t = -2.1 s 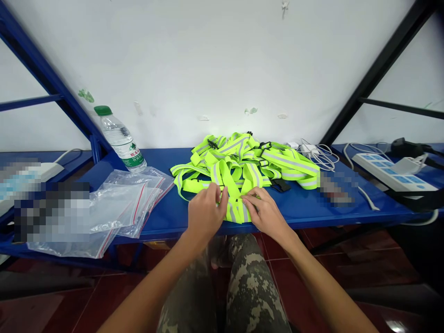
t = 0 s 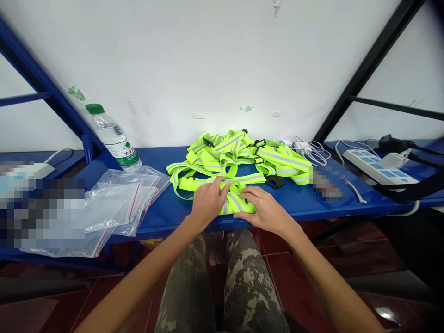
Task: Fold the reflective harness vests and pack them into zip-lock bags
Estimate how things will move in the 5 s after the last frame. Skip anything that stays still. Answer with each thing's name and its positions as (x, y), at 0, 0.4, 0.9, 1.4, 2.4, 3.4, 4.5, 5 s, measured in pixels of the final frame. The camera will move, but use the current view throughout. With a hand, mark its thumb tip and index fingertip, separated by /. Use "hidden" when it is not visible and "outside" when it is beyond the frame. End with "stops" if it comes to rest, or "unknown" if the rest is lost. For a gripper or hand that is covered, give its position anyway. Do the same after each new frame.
neon yellow reflective harness vest: (234, 199) (235, 196) (236, 194) (236, 194) (235, 192) (236, 188) (219, 183) (229, 158)
stack of clear zip-lock bags: (102, 210) (102, 210) (102, 210) (102, 210) (102, 210) (102, 210) (112, 204) (158, 176)
left hand: (229, 187)/(224, 182) (227, 183)/(225, 182) (228, 176)/(225, 178) (227, 174)/(226, 179) (243, 206)/(239, 182) (236, 179)/(229, 169) (181, 184)/(169, 175) (210, 168)/(200, 161)
right hand: (235, 215)/(236, 199) (233, 197)/(239, 194) (233, 184)/(236, 187) (233, 213)/(232, 185) (233, 196)/(239, 196) (230, 197)/(227, 179) (215, 188)/(217, 174) (225, 157)/(232, 148)

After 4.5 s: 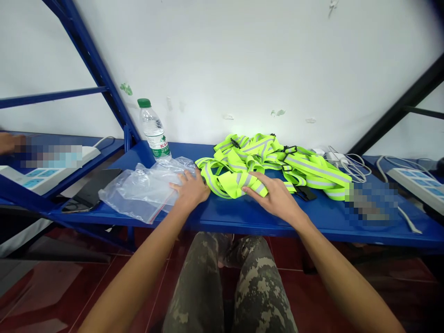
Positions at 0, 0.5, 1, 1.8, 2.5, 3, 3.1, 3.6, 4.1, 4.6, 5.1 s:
neon yellow reflective harness vest: (248, 184) (257, 160) (259, 153) (257, 165) (261, 166) (257, 166) (258, 166) (262, 163) (261, 161) (261, 158) (257, 152)
clear zip-lock bag: hidden hidden hidden (208, 163) (223, 149) (223, 143) (225, 141) (234, 129) (239, 128) (247, 141) (246, 141)
stack of clear zip-lock bags: (149, 189) (189, 169) stops
left hand: (208, 180)/(196, 170) (236, 168)/(225, 160) (232, 178)/(233, 164) (211, 169)/(216, 168) (233, 154)/(235, 150) (246, 158)/(248, 158) (248, 157)/(249, 158) (254, 155)/(257, 155) (258, 157)/(261, 157) (257, 158)/(259, 156) (256, 163)/(259, 162)
right hand: (245, 188)/(246, 174) (254, 158)/(260, 150) (255, 153)/(254, 148) (252, 164)/(251, 160) (256, 164)/(254, 162) (251, 166)/(253, 167) (251, 166)/(251, 166) (257, 159)/(260, 155) (257, 159)/(261, 151) (261, 156)/(263, 153) (263, 160)/(263, 150)

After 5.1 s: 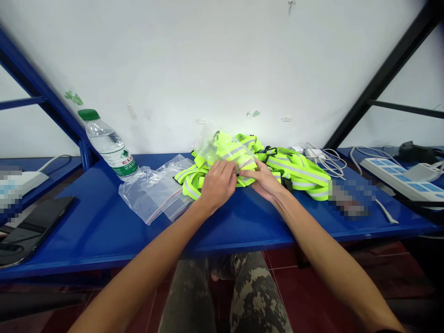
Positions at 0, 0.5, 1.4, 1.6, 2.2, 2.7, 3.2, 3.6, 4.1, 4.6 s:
neon yellow reflective harness vest: (233, 161) (229, 165) (227, 166) (227, 166) (223, 164) (222, 164) (222, 164) (221, 162) (223, 164) (225, 166)
clear zip-lock bag: (219, 151) (223, 160) (224, 162) (224, 163) (221, 162) (221, 162) (221, 162) (220, 160) (222, 162) (225, 165)
left hand: (233, 173)/(236, 172) (233, 172)/(230, 170) (236, 178)/(228, 177) (231, 177)/(227, 178) (232, 174)/(226, 175) (232, 173)/(225, 175) (227, 174)/(223, 176) (226, 176)/(226, 179) (230, 187)/(237, 178) (238, 176)/(240, 174)
right hand: (239, 172)/(240, 159) (233, 174)/(245, 169) (237, 171)/(243, 165) (236, 172)/(240, 168) (234, 170)/(236, 170) (232, 171)/(236, 168) (232, 169)/(235, 176) (232, 170)/(235, 174) (238, 166)/(238, 171) (245, 162)/(246, 173)

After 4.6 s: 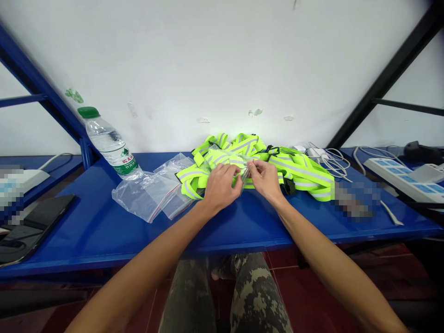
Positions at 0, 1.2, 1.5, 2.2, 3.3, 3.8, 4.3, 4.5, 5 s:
left hand: (240, 175)/(241, 173) (242, 157)/(245, 149) (244, 155)/(247, 143) (242, 156)/(246, 138) (243, 169)/(246, 139) (242, 170)/(249, 143) (244, 168)/(246, 139) (243, 162)/(242, 137) (244, 161)/(243, 139)
right hand: (247, 161)/(247, 173) (247, 163)/(245, 168) (246, 164)/(245, 168) (244, 169)/(245, 170) (242, 176)/(245, 173) stops

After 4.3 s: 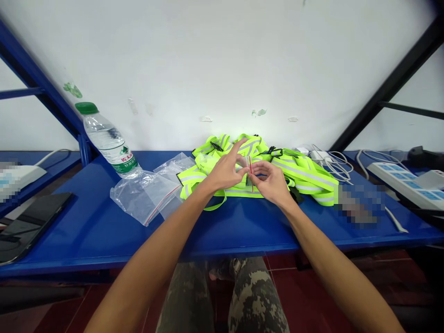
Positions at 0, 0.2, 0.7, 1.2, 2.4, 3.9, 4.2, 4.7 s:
left hand: (247, 170)/(250, 141) (246, 164)/(246, 138) (247, 163)/(247, 140) (242, 179)/(247, 148) (244, 173)/(243, 146) stops
right hand: (246, 176)/(250, 170) (247, 176)/(249, 169) (246, 177)/(249, 169) (249, 174)/(252, 166) (248, 181)/(248, 175) (249, 182)/(249, 184) stops

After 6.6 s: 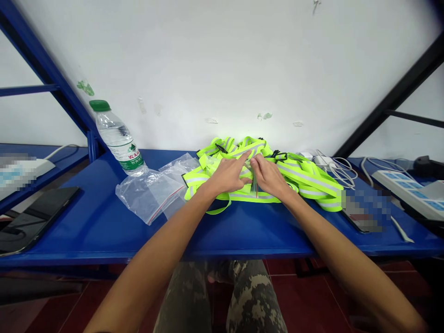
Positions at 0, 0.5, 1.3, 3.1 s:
neon yellow reflective harness vest: (232, 170) (239, 162) (247, 156) (198, 153)
clear zip-lock bag: (234, 170) (241, 161) (249, 153) (198, 153)
neon yellow reflective harness vest: (240, 146) (240, 146) (240, 146) (266, 141)
left hand: (250, 181)/(251, 152) (253, 162)/(242, 148) (242, 170)/(244, 141) (247, 135)/(248, 134)
right hand: (251, 162)/(254, 169) (242, 178)/(250, 175) (254, 159)/(249, 161) (279, 137)/(289, 126)

